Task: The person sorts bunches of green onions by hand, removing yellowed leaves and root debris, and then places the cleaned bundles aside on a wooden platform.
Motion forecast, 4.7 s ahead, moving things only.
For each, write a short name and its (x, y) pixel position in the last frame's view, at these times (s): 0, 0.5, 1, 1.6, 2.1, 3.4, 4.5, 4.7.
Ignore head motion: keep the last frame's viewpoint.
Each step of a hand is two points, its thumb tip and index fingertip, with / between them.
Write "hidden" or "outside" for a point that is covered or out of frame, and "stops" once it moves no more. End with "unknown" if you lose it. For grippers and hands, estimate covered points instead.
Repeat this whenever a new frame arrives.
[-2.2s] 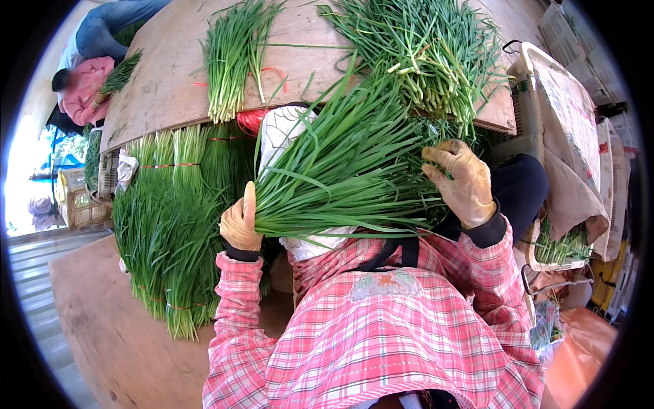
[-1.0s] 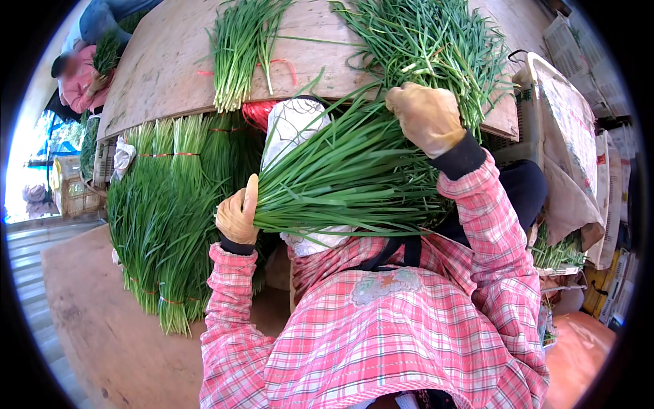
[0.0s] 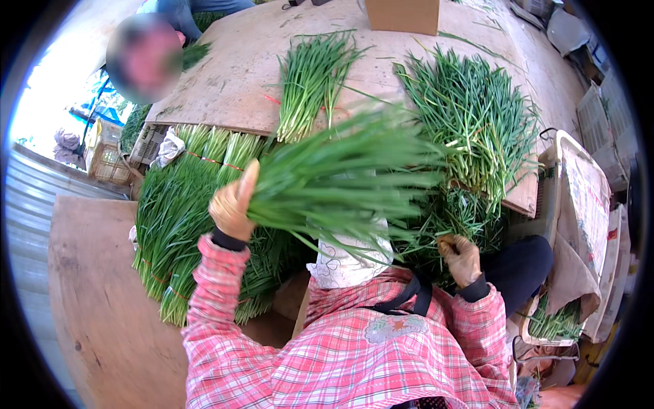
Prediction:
bunch of green onions: (332, 182) (294, 27) (325, 74) (328, 74) (322, 78) (334, 78) stops
bunch of green onions: hidden hidden hidden hidden hidden (473, 119) (494, 125) (482, 120)
left hand: (261, 195)/(253, 162) (304, 84)/(298, 76) (327, 116)/(302, 98) (342, 121)/(317, 87) (343, 126)/(311, 87) (378, 123)/(372, 103) (439, 140)/(438, 143) (442, 138)/(443, 143)
right hand: (442, 246)/(441, 241) (433, 258)/(432, 254) (432, 263)/(430, 257) (385, 193)/(386, 183) (381, 139)/(384, 138) (522, 197)/(520, 202) (492, 150)/(498, 151) (477, 151)/(493, 144)

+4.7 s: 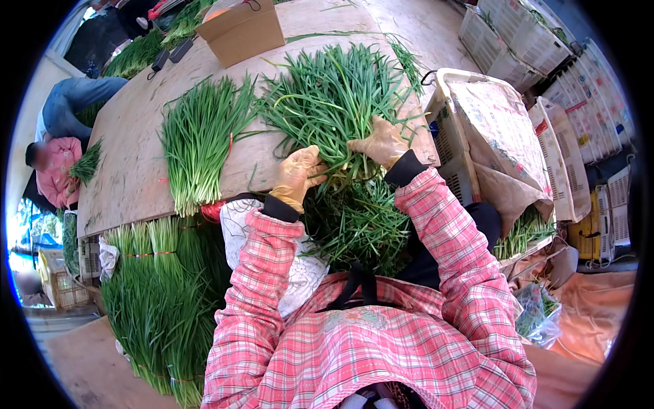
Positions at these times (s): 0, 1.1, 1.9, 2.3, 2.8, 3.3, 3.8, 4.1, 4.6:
bunch of green onions: (342, 110) (298, 124) (286, 112) (294, 121) (290, 124) (286, 133) (285, 127) (264, 99) (292, 133)
left hand: (311, 148)/(317, 149) (302, 153)/(312, 157) (281, 141)/(295, 145) (301, 152)/(309, 155) (291, 150)/(305, 151) (282, 170)/(298, 171) (271, 173)/(290, 171) (241, 152)/(266, 126) (305, 216)/(309, 198)
right hand: (349, 142)/(366, 124) (339, 168)/(340, 148) (359, 171)/(360, 153) (317, 171)/(319, 162) (326, 173)/(332, 148) (332, 172)/(337, 166) (300, 193)/(301, 181) (326, 168)/(327, 143) (318, 185)/(301, 174)

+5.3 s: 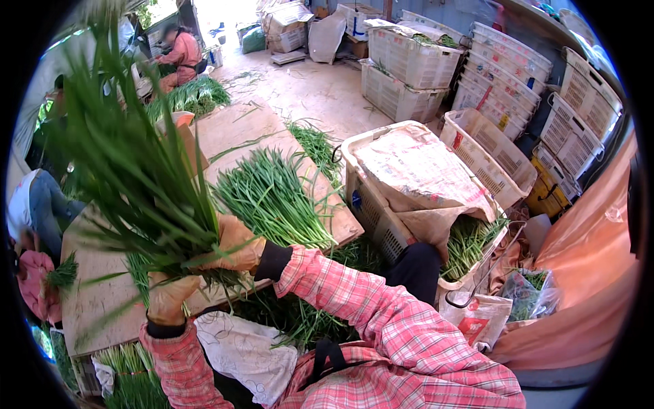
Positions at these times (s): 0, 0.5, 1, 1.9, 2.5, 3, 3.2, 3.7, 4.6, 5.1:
bunch of green onions: (143, 174) (133, 221) (208, 349) (235, 364) (229, 362) (242, 358) (238, 361) (237, 364) (224, 369) (233, 365)
left hand: (202, 279)/(190, 246) (200, 263)/(175, 235) (153, 339)/(154, 336) (178, 361)/(178, 351) (170, 367)/(174, 365) (181, 361)/(181, 356) (179, 363)/(181, 358) (183, 373)/(188, 371) (179, 369)/(169, 348) (181, 364)/(175, 350)
right hand: (196, 271)/(182, 226) (187, 276)/(180, 238) (268, 367)/(250, 336) (297, 351)/(304, 343) (286, 345)/(291, 341) (268, 311)/(266, 309) (279, 300)/(275, 306) (298, 339)/(297, 343) (221, 344)/(220, 340) (295, 267)/(288, 271)

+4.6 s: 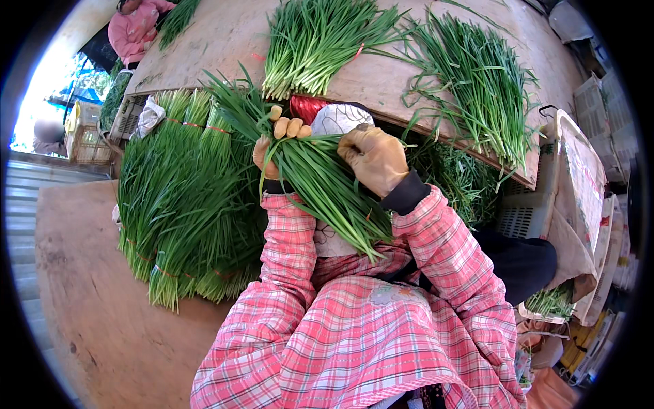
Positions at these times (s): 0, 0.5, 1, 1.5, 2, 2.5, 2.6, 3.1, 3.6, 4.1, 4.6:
bunch of green onions: (319, 179) (330, 182) (323, 179) (324, 177) (320, 180) (312, 187) (318, 188) (333, 172) (333, 164) (331, 167) (328, 170)
left hand: (262, 141)/(275, 109) (267, 138)/(275, 117) (260, 137)/(272, 119) (265, 140)/(272, 118) (252, 146)/(255, 139) (256, 139)/(275, 105) (254, 138)/(270, 113) (258, 138)/(273, 115) (256, 134)/(267, 144) (256, 141)/(266, 138) (255, 137)/(264, 145)
right hand: (344, 150)/(346, 145) (502, 156)/(492, 152) (360, 160)/(363, 149) (390, 134)/(383, 134) (483, 217)/(491, 202) (326, 162)/(334, 155) (340, 177)/(346, 151) (467, 207)/(461, 213) (408, 173)/(400, 178) (407, 171)/(411, 163) (410, 180)/(417, 178)

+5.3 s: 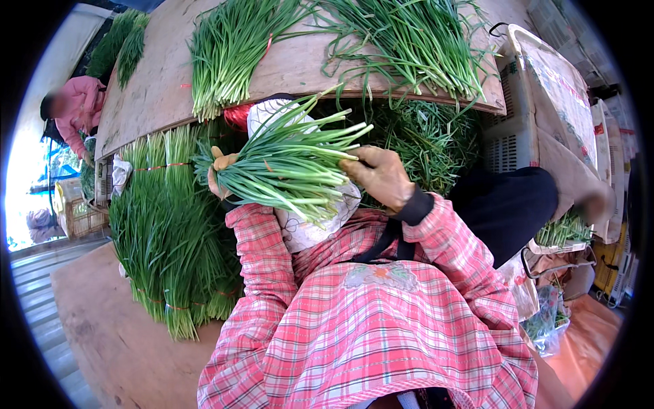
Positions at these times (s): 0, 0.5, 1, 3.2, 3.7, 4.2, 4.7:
bunch of green onions: (284, 166) (286, 167) (287, 164) (275, 175) (264, 180) (279, 171) (280, 163)
left hand: (210, 165)/(216, 169) (215, 164)/(219, 168) (218, 162)/(221, 166) (208, 161)/(210, 135) (214, 158)/(221, 124) (201, 163)/(204, 141) (211, 146)/(208, 165)
right hand: (344, 164)/(343, 157) (372, 184)/(377, 152) (440, 171)/(445, 164) (303, 161)/(296, 151) (257, 152)/(256, 142) (446, 118)/(428, 111) (530, 150)/(526, 138)

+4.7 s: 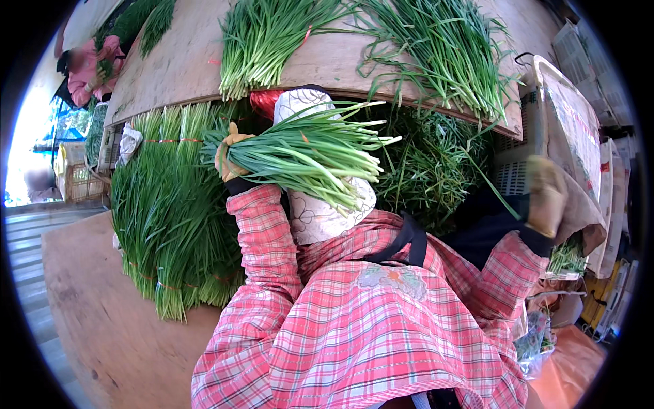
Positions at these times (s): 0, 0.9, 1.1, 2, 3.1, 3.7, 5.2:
bunch of green onions: (298, 153) (297, 157) (297, 159) (305, 149) stops
left hand: (230, 126)/(226, 145) (211, 145)/(218, 120) (212, 147)/(218, 122) (230, 136)/(231, 150) (231, 138)/(235, 129) (225, 117)/(235, 106) (224, 127)/(236, 111)
right hand: (541, 176)/(539, 165) (377, 161)/(376, 146) (415, 146)/(411, 148) (456, 196)/(451, 191) (446, 209)/(451, 179) (440, 126)/(432, 134) (383, 155)/(392, 151)

